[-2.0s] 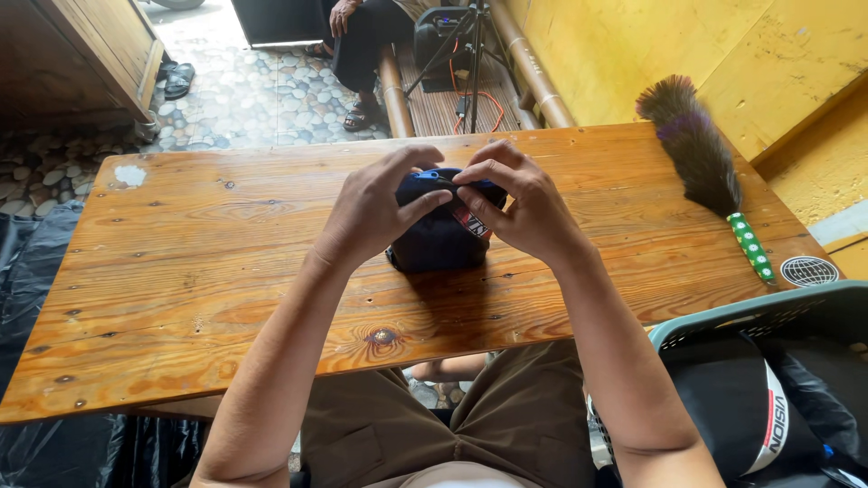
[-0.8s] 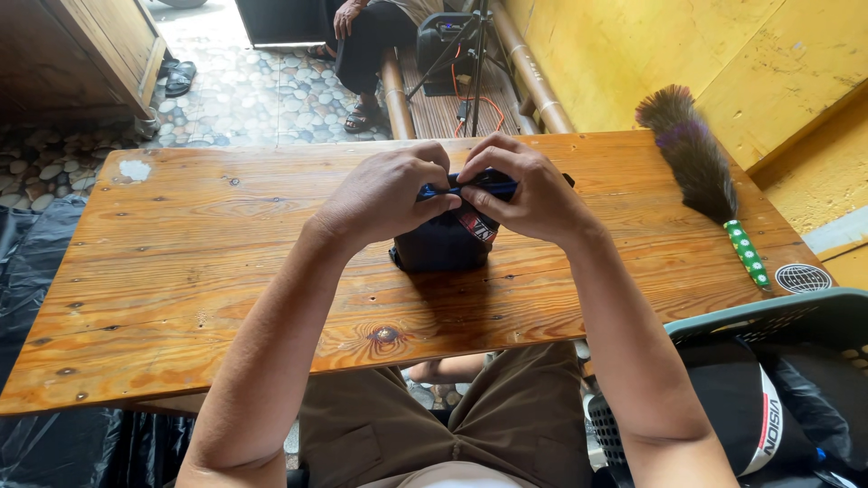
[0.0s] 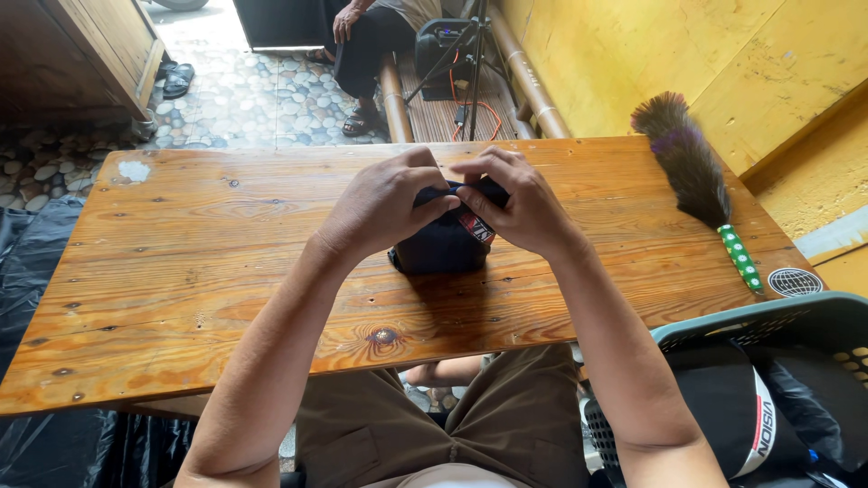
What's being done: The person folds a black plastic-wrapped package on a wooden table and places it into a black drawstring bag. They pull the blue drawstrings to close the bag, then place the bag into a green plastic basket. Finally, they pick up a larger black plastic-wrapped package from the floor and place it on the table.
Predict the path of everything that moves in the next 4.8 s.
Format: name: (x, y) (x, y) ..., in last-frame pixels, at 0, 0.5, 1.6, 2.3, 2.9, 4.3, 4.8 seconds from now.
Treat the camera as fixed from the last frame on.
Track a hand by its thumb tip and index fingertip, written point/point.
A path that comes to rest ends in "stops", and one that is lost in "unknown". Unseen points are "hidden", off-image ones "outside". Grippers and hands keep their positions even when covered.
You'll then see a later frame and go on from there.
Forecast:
black pouch with blue zipper: (442, 230) (441, 232) (435, 235) (436, 235) (430, 230) (424, 234) (418, 224)
left hand: (449, 202)/(445, 190) (440, 204)/(439, 161) (443, 199)/(429, 135) (441, 197)/(427, 127) (440, 196)/(421, 129) (424, 188)/(420, 170) (407, 179)/(405, 170)
right hand: (460, 193)/(456, 174) (457, 193)/(455, 184) (436, 190)/(439, 183) (438, 182)/(426, 168) (440, 180)/(426, 159) (422, 179)/(414, 166) (462, 169)/(453, 150)

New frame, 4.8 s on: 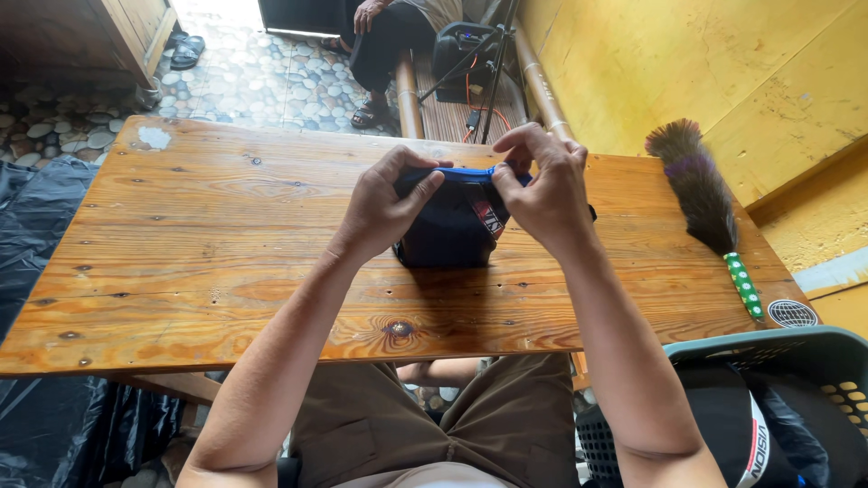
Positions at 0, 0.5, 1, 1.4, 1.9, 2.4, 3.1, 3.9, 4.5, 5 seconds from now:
black pouch with blue zipper: (450, 221) (447, 222) (455, 229) (461, 229) (455, 226) (459, 207) (483, 201) (483, 170) (449, 201) (451, 193)
left hand: (445, 175)/(443, 166) (446, 188)/(437, 162) (485, 189)/(476, 166) (481, 187)/(480, 168) (479, 183)/(474, 167) (458, 178)/(422, 113) (473, 226)/(457, 198) (431, 172)/(412, 168) (394, 160)/(386, 183) (425, 179)/(388, 160)
right hand: (499, 171)/(494, 152) (498, 196)/(505, 157) (502, 185)/(501, 174) (485, 166)/(493, 170) (529, 161)/(534, 166) (502, 186)/(515, 149) (500, 195)/(507, 184) (524, 175)/(509, 168) (504, 199)/(494, 206) (540, 185)/(536, 189)

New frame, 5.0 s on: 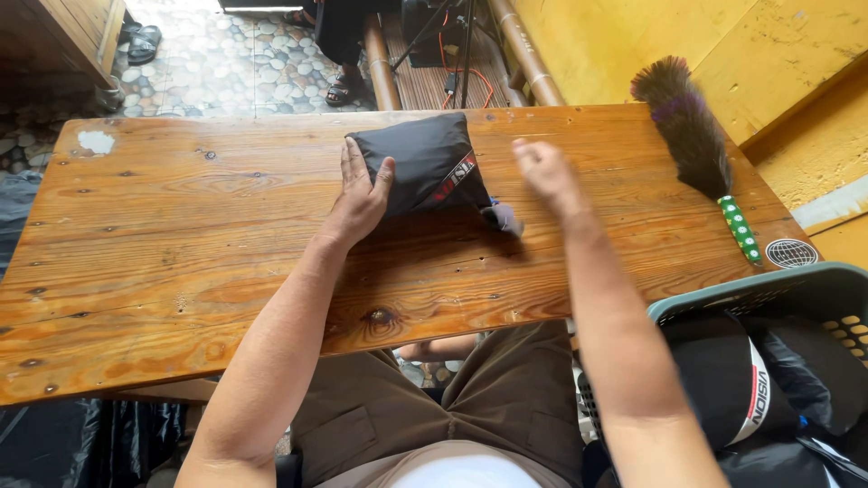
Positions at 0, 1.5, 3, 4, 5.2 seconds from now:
black pouch with blue zipper: (420, 167) (418, 165) (461, 198) (458, 187) (407, 192)
feather duster with green polka-dot handle: (700, 152) (528, 152) (555, 175) (685, 144) (648, 158)
left hand: (389, 154)/(350, 138) (379, 158)/(364, 158) (431, 245)/(414, 183) (432, 205)/(415, 164) (358, 157)/(358, 165)
right hand: (517, 147)/(514, 152) (580, 223)/(574, 193) (587, 222)/(603, 233) (629, 170)/(655, 132) (476, 163)/(465, 153)

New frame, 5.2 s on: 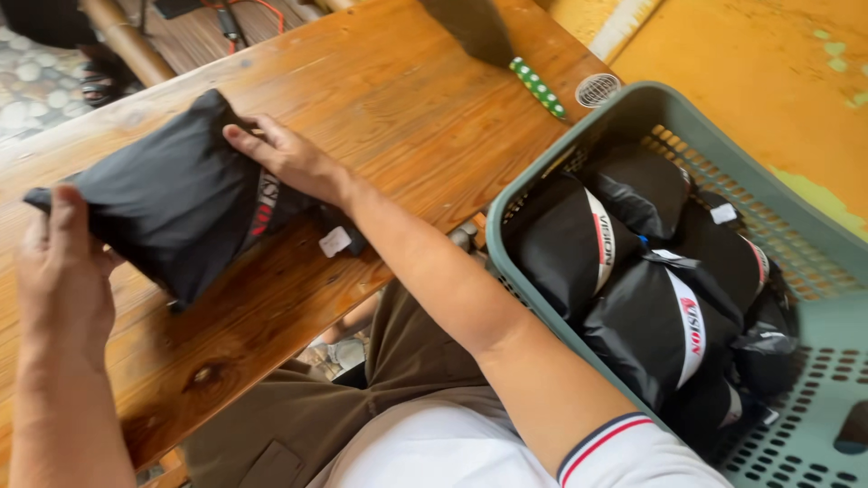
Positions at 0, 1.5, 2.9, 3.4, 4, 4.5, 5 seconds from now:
black pouch with blue zipper: (174, 201) (750, 416) hidden hidden hidden hidden hidden
left hand: (62, 191)/(86, 194) (652, 447)/(682, 383) (417, 328)/(403, 328) outside outside outside outside
right hand: (230, 132)/(227, 118) (767, 380)/(758, 343) (297, 232)/(278, 201) (81, 422)/(51, 384) outside outside outside

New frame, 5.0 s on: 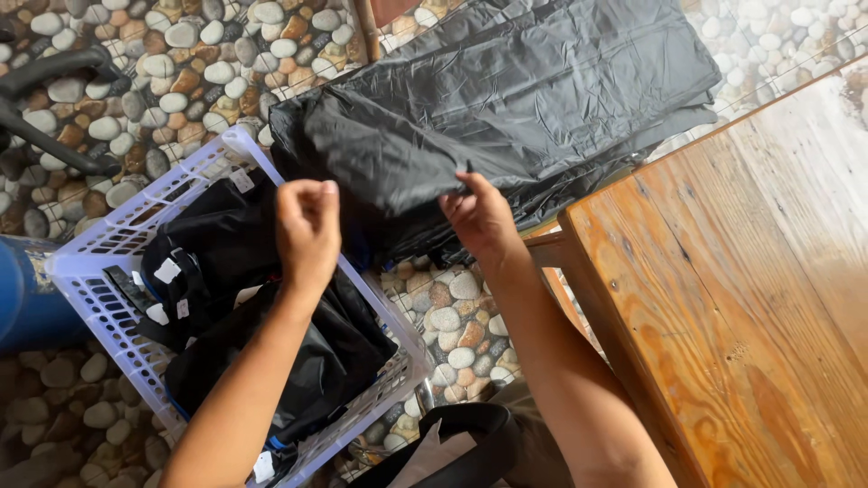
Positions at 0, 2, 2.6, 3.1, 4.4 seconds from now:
large folded black plastic sheet: (495, 115) (822, 384) outside outside outside
left hand: (334, 188)/(326, 190) (596, 153)/(570, 139) (864, 287)/outside outside outside
right hand: (456, 173)/(464, 185) outside outside outside outside

